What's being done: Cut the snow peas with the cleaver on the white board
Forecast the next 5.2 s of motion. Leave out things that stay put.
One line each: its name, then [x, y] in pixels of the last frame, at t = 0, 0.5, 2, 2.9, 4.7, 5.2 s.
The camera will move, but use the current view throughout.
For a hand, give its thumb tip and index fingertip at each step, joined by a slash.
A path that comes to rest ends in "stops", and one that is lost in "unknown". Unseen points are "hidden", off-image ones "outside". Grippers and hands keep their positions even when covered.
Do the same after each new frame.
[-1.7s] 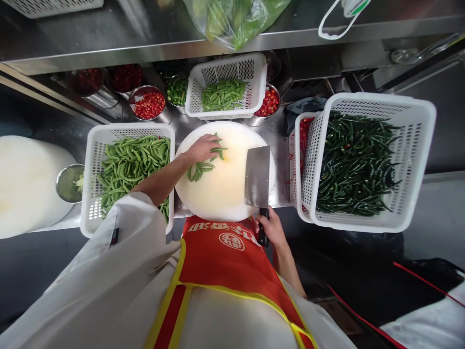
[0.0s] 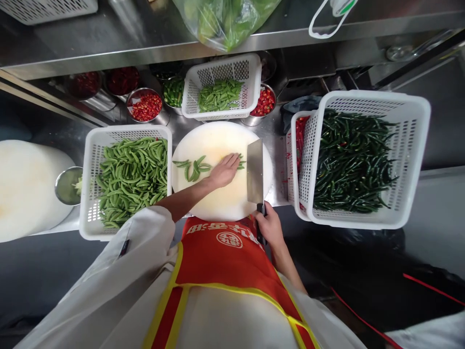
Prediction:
left hand: [234, 170]/[239, 159] [224, 173]/[226, 166] [205, 166]/[205, 162] [236, 152]/[238, 150] [230, 157]/[227, 156] [148, 181]/[148, 183]
right hand: [256, 212]/[256, 210] [257, 211]/[254, 200] [257, 211]/[256, 203] [255, 207]/[253, 194] [256, 208]/[258, 206] [254, 208]/[260, 212]

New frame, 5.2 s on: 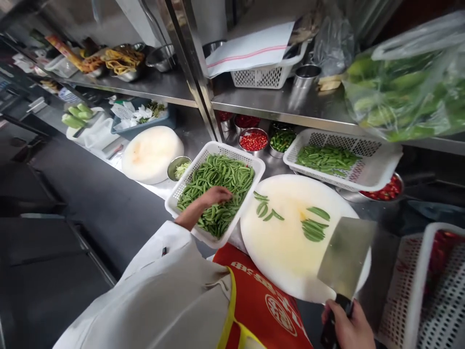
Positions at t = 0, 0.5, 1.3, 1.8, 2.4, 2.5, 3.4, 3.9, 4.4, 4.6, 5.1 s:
steel cleaver with black handle: [344, 267] [342, 262] [346, 264] [346, 264] [345, 264] [346, 264] [349, 262] [345, 259] [336, 251] stops
left hand: [232, 194]/[229, 194] [203, 141]/[203, 143] [257, 193]/[263, 191] [264, 196]/[269, 193] [269, 196]/[273, 196] [276, 193]/[280, 194] [321, 211]/[323, 209] [315, 209]/[315, 206] [267, 216]/[266, 211] [266, 208]/[267, 204] [278, 214]/[280, 208]
right hand: [325, 295]/[332, 308] [320, 292]/[326, 303] [323, 295]/[328, 299] [326, 296]/[330, 299] [326, 297]/[329, 297] [326, 297]/[330, 297] [330, 299]/[333, 299] [331, 298]/[329, 293] [328, 296]/[325, 275] stops

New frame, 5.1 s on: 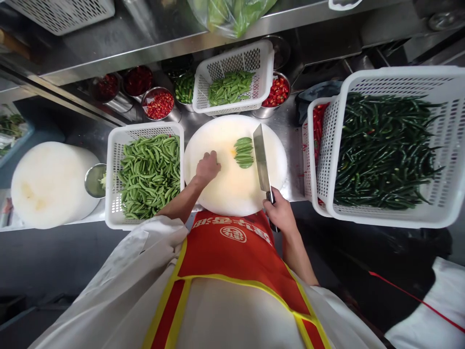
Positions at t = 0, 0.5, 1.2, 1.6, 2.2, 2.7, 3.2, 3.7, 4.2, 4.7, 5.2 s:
steel cleaver with black handle: [262, 167] [264, 166] [264, 167] [265, 166] [266, 167] [266, 167] [258, 165] [257, 165] [255, 162] [249, 158] [249, 152]
left hand: [217, 165]/[216, 160] [210, 162]/[212, 159] [236, 151]/[243, 147] [241, 146]/[245, 141] [245, 144]/[247, 141] [246, 144]/[246, 141] [233, 121]/[240, 130] [237, 123]/[244, 136] [241, 140]/[240, 140] [241, 150]/[243, 150] [242, 151]/[243, 151]
right hand: [266, 201]/[263, 190] [267, 201]/[263, 190] [267, 201]/[265, 190] [268, 201]/[265, 189] [268, 201]/[265, 191] [268, 200]/[265, 190] [261, 199]/[260, 185] [256, 199]/[257, 185] [256, 201]/[256, 187] [250, 194]/[250, 186] [248, 185]/[249, 184]

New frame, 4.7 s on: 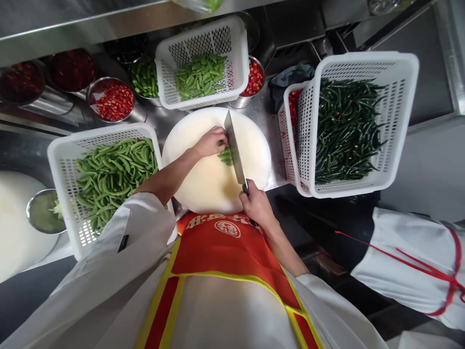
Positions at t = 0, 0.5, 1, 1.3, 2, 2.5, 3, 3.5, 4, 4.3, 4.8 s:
steel cleaver with black handle: [235, 155] [233, 149] [261, 170] [253, 175] [232, 120] [248, 164] [244, 169] [243, 170] [238, 169] stops
small bunch of green snow peas: [225, 151] [226, 152] [228, 150] [231, 150] [207, 76] [197, 74] hidden hidden hidden hidden hidden
handful of green snow peas: hidden hidden hidden hidden hidden hidden hidden hidden hidden [133, 158] [99, 181]
left hand: [225, 147]/[226, 147] [225, 148]/[227, 148] [234, 144]/[234, 133] [243, 163]/[237, 144] [220, 77]/[216, 74] [154, 60]/[161, 79] [149, 153]/[132, 151] [156, 156]/[132, 146] [158, 157]/[136, 148] [153, 159]/[137, 148] [93, 168]/[105, 163]
right hand: [243, 193]/[240, 184] [238, 183]/[238, 182] [255, 199]/[260, 201] [249, 202]/[253, 202] [232, 168]/[237, 163] [245, 192]/[252, 191] [243, 198]/[249, 196] [241, 199]/[246, 198] stops

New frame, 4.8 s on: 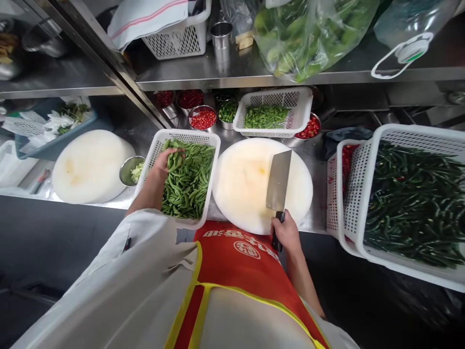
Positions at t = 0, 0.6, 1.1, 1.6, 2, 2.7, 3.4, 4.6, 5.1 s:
steel cleaver with black handle: [278, 189] [291, 194] [301, 197] [302, 193] [300, 193] [299, 193] [295, 211] [298, 208] [295, 205]
handful of green snow peas: [174, 159] [249, 166] [255, 174] [255, 173] [246, 177] [244, 177] [245, 179] [250, 179] [249, 180]
left hand: [177, 149]/[183, 149] [255, 167]/[261, 163] [254, 177]/[254, 163] [258, 184]/[260, 169] [250, 188]/[251, 179] [257, 185]/[260, 185] [265, 193]/[267, 190] [275, 186]/[270, 188] [261, 173]/[264, 173]
right hand: [273, 219]/[276, 219] [287, 223]/[291, 223] [298, 228]/[301, 226] [301, 224]/[304, 222] [299, 224]/[302, 223] [299, 224]/[302, 224] [311, 253]/[306, 249] [310, 247]/[302, 238] [307, 244]/[300, 236]

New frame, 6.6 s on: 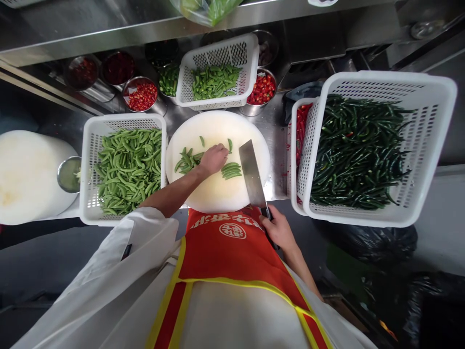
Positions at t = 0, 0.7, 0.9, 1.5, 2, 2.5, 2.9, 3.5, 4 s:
left hand: [224, 156]/[226, 157] [228, 162]/[232, 164] [226, 151]/[234, 150] [233, 171]/[234, 170] [213, 156]/[216, 155] [208, 141]/[209, 139] [219, 149]/[221, 150] [211, 155]/[209, 155] [228, 151]/[230, 154]

